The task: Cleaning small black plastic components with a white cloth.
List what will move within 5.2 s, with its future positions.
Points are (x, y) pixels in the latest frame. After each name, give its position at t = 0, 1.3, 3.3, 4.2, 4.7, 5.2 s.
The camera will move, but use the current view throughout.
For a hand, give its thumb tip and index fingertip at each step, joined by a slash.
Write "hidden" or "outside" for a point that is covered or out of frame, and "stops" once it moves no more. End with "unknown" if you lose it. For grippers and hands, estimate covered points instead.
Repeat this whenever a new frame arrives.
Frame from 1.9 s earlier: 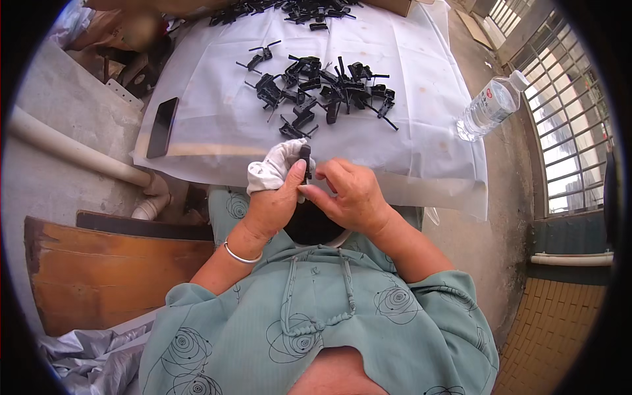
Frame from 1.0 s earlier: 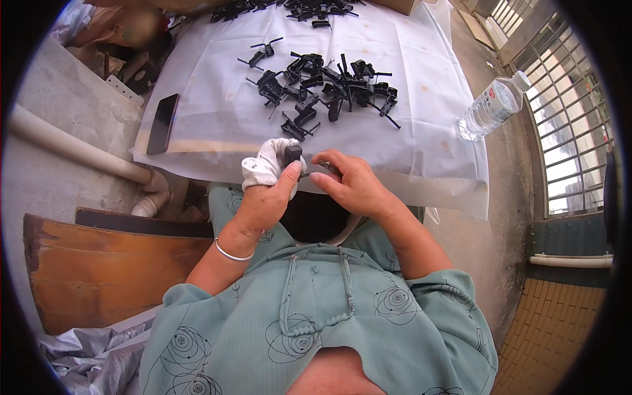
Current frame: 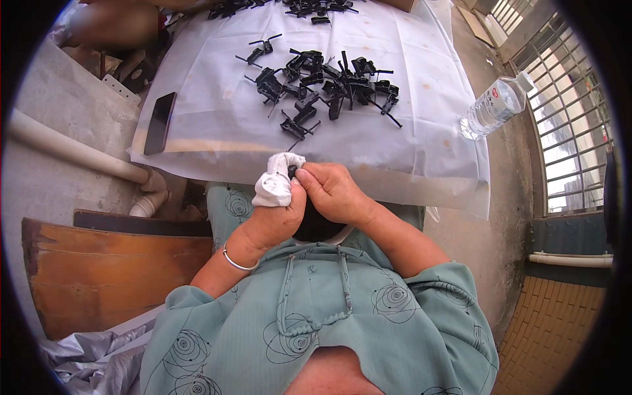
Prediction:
white cloth: (275, 182) (274, 170) (259, 172) (277, 176) (272, 167) (278, 171)
black plastic component: (305, 115) (310, 158) hidden hidden hidden hidden
black plastic component: (293, 128) (293, 128) (298, 123) (304, 164) (295, 161) (299, 169)
left hand: (296, 182)/(300, 163) (311, 170)/(310, 149) (297, 172)/(291, 152) (305, 170)/(306, 149) (299, 168)/(303, 145) (304, 178)/(311, 161)
right hand: (298, 174)/(305, 184) (315, 162)/(323, 174) (320, 140)/(321, 135) (309, 164)/(313, 175) (319, 174)/(323, 168) (310, 170)/(317, 179)

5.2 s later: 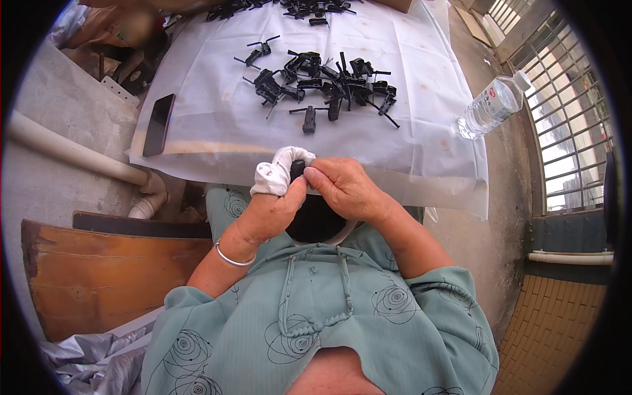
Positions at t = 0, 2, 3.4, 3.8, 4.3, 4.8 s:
black plastic component: (309, 119) (303, 163) (303, 164) (312, 180) hidden hidden
black plastic component: hidden hidden hidden hidden (333, 107) (317, 163)
black plastic component: (334, 108) (334, 108) (334, 108) (334, 108) (317, 121) (317, 123)
left hand: (302, 179)/(309, 161) (306, 171)/(304, 150) (309, 173)/(316, 155) (313, 185)/(319, 159) (300, 163)/(298, 144) (313, 167)/(313, 149)
right hand: (308, 171)/(315, 179) (308, 163)/(316, 175) (317, 169)/(322, 179) (335, 146)/(342, 156) (339, 129)/(347, 129) (316, 163)/(331, 167)

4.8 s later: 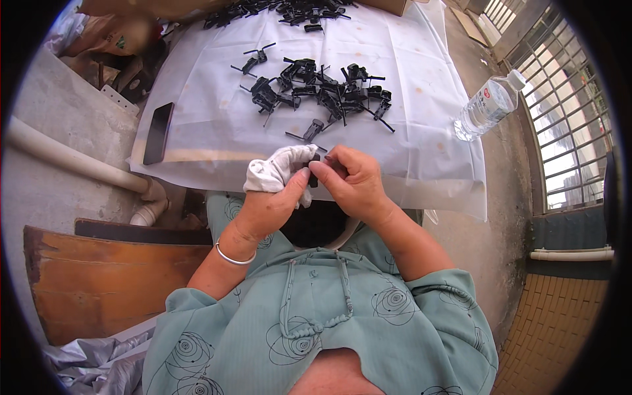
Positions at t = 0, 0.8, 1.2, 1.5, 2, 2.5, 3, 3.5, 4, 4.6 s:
white cloth: (274, 170) (277, 177) (273, 175) (277, 183) (265, 178) (259, 174) (276, 186) (278, 187) (271, 192) (274, 197)
black plastic component: (313, 170) (302, 168) (306, 167) (302, 173) (298, 170) (293, 177) (302, 188) (300, 182) (302, 182) (316, 181)
left hand: (309, 173)/(309, 156) (305, 174)/(305, 152) (309, 177)/(308, 157) (306, 177)/(306, 156) (297, 174)/(299, 156) (282, 168)/(289, 156) (301, 192)/(316, 168) (301, 190)/(306, 170) (300, 193)/(299, 173) (313, 205)/(310, 186)
right hand: (312, 170)/(327, 174) (308, 162)/(309, 176) (317, 166)/(319, 179) (306, 164)/(304, 180) (311, 170)/(312, 176) (309, 199)/(307, 190) (307, 186)/(311, 171) (306, 184)/(311, 192) (300, 191)/(308, 179) (312, 192)/(305, 184)

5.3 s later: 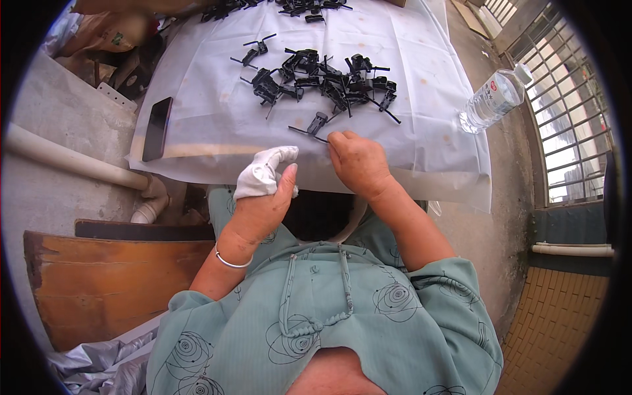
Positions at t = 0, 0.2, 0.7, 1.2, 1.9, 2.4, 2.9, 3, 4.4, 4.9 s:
white cloth: (263, 173) (261, 165) (281, 171) (280, 174) (284, 172) (285, 191) (284, 190) (286, 193) (282, 170) (283, 176)
black plastic component: (317, 123) (316, 131) (315, 163) (308, 162) (308, 170) (305, 182) (305, 181) (306, 184) hidden hidden
black plastic component: hidden hidden (315, 145) (315, 145) (315, 145) (315, 145) (315, 145) (315, 145) (324, 171) (314, 166)
left hand: (294, 167)/(295, 154) (278, 154)/(286, 147) (313, 172)/(316, 153) (309, 166)/(310, 143) (312, 181)/(322, 160) (307, 191)/(312, 173) (305, 190)/(312, 171) (306, 194)/(311, 176) (314, 173)/(318, 157) (313, 175)/(314, 153)
right hand: (330, 148)/(336, 138) (333, 155)/(333, 149) (317, 152)/(326, 154) (314, 159)/(316, 169) (322, 171)/(327, 166) (309, 183)/(316, 189) (310, 187)/(317, 191) (308, 190)/(316, 194) (317, 173)/(322, 165) (316, 167)/(321, 180)

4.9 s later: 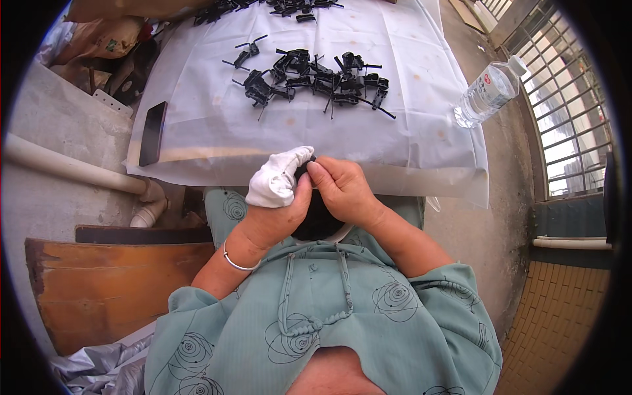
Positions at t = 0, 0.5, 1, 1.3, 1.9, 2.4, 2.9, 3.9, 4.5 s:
white cloth: (275, 179) (270, 165) (281, 170) (287, 183) (282, 161) (271, 171) (269, 175) (271, 184) (242, 167)
black plastic component: (303, 168) (292, 155) (303, 164) (312, 175) hidden hidden hidden hidden hidden
black plastic component: (379, 97) (379, 97) (379, 97) (379, 97) (319, 144) (308, 160) (297, 165) (288, 175) hidden
black plastic component: hidden hidden hidden hidden (281, 136) (281, 136) (281, 136) (281, 136) (288, 162)
left hand: (306, 176)/(307, 154) (300, 163)/(300, 142) (308, 172)/(313, 156) (311, 185)/(315, 167) (315, 160)/(308, 134) (308, 171)/(309, 149) (303, 174)/(300, 148) (293, 183)/(296, 167) (270, 167)/(277, 148)
right hand: (309, 169)/(315, 181) (325, 178)/(320, 166) (314, 175)/(319, 177) (315, 180)/(320, 184) (342, 171)/(346, 173) (316, 163)/(321, 170) (313, 167)/(312, 173) (295, 178)/(301, 185) (301, 168)/(305, 151)

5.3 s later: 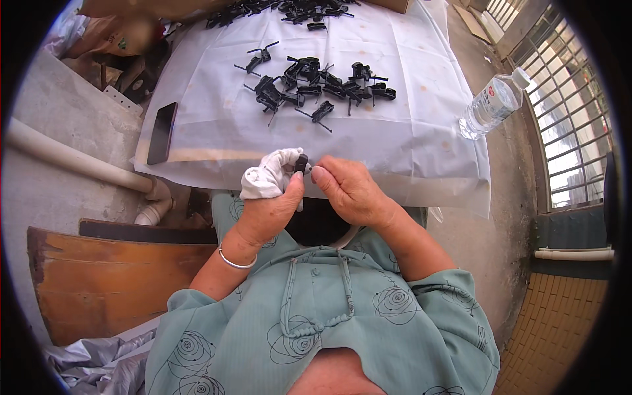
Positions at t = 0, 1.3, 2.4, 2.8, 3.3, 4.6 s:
white cloth: (268, 175) (280, 174) (281, 165) (283, 171) (276, 164) (282, 176)
black plastic component: (322, 112) (322, 112) (316, 161) (309, 161) (299, 159) hidden
black plastic component: (384, 93) (384, 93) (384, 93) (384, 93) (384, 93) (363, 102)
small trimming knife: hidden hidden (334, 155) (338, 162) (341, 170) hidden
left hand: (303, 178)/(302, 158) (305, 178)/(312, 162) (310, 169)/(318, 152) (311, 169)/(311, 146) (299, 161)/(303, 140) (314, 178)/(311, 159)
right hand: (312, 170)/(321, 175) (309, 174)/(319, 182) (316, 155)/(325, 164) (315, 159)/(321, 172) (325, 171)/(325, 165) (362, 109)/(367, 98)

